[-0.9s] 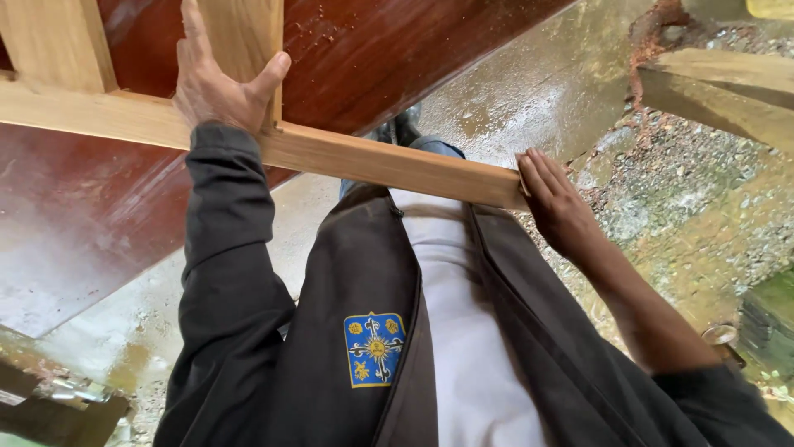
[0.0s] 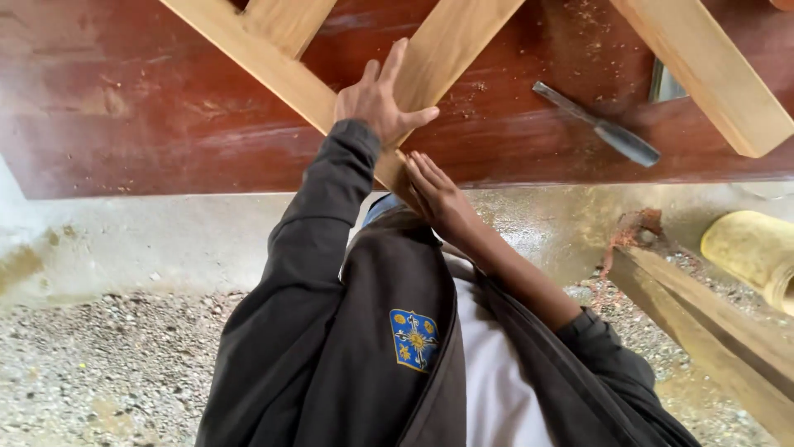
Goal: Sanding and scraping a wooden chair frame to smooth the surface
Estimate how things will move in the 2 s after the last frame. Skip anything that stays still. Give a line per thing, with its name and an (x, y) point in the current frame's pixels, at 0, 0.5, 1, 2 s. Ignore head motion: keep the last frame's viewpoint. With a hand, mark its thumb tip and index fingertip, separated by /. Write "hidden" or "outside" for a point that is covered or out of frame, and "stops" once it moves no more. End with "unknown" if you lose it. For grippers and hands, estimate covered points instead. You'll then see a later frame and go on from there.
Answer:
small piece of sandpaper: (406, 168) (397, 161) (400, 163) (560, 298)
right hand: (412, 199)/(411, 168) (404, 194)/(400, 165) (404, 187)/(399, 159) (547, 301)/(551, 278)

